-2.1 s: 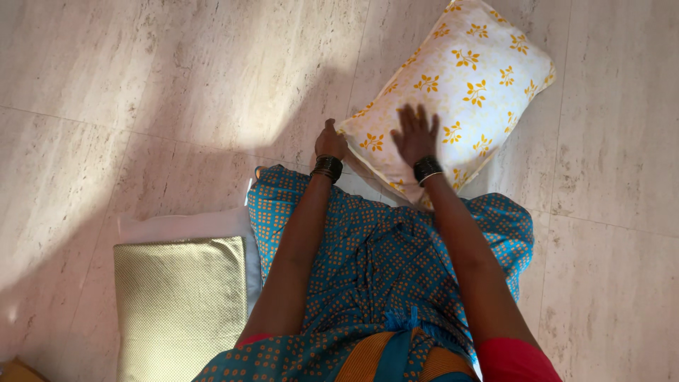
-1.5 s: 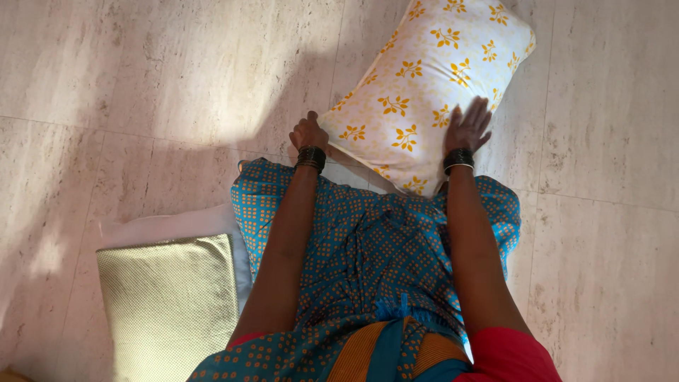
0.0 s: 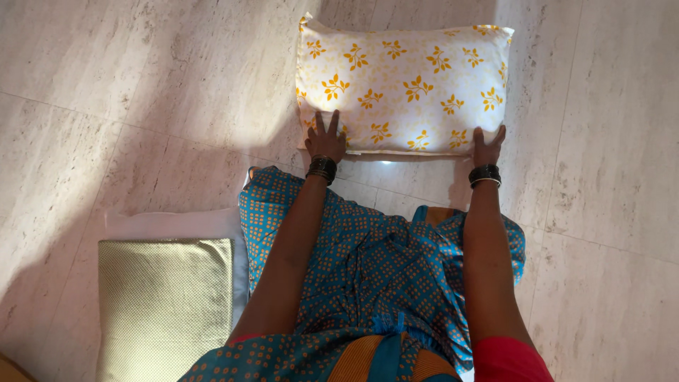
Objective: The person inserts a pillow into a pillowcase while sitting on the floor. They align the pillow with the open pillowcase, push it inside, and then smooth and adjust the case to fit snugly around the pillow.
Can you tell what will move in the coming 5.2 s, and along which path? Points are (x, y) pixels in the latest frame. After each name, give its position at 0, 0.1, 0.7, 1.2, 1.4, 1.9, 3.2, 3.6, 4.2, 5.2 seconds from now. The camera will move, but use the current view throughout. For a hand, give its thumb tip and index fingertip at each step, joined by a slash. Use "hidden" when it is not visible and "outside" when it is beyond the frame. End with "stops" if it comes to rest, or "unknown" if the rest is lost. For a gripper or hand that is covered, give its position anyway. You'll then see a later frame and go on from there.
white pillow with yellow leaf print case: (401, 90) (402, 89) (397, 117) (399, 112) (405, 110) (399, 115) (404, 112) (395, 132) stops
left hand: (344, 137)/(336, 112) (341, 139)/(336, 112) (389, 178)/(388, 173) outside outside outside outside (372, 129)/(368, 110) (368, 137)/(356, 112) (363, 134)/(348, 112)
right hand: (476, 120)/(510, 113) (474, 133)/(501, 121) (413, 160)/(425, 134) (404, 158)/(426, 131) (406, 156)/(429, 129) (402, 161)/(424, 134) (387, 155)/(385, 148) (373, 181)/(371, 170) (467, 103)/(477, 92) (455, 119)/(473, 108)

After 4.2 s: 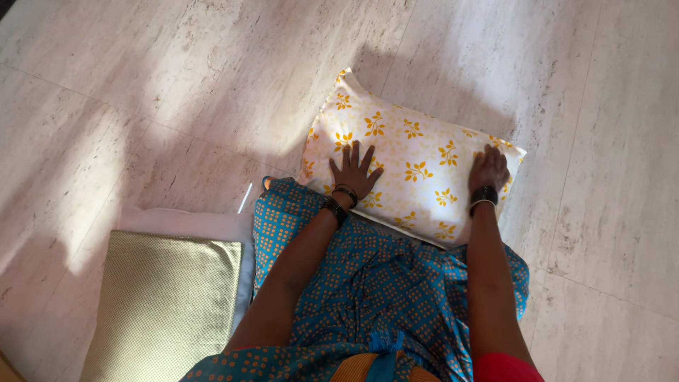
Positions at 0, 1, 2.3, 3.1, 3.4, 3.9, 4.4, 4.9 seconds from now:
left hand: (381, 171)/(372, 147) (376, 168)/(365, 145) (375, 168)/(360, 145) (373, 167)/(357, 145) (370, 167)/(354, 145) (364, 168)/(348, 160) (365, 170)/(349, 162) (372, 163)/(357, 152)
right hand: (479, 151)/(489, 142) (466, 164)/(484, 156) (386, 153)/(390, 135) (418, 177)/(435, 159) (401, 180)/(417, 160) (363, 174)/(372, 157) (491, 176)/(508, 171) (367, 208)/(378, 181)

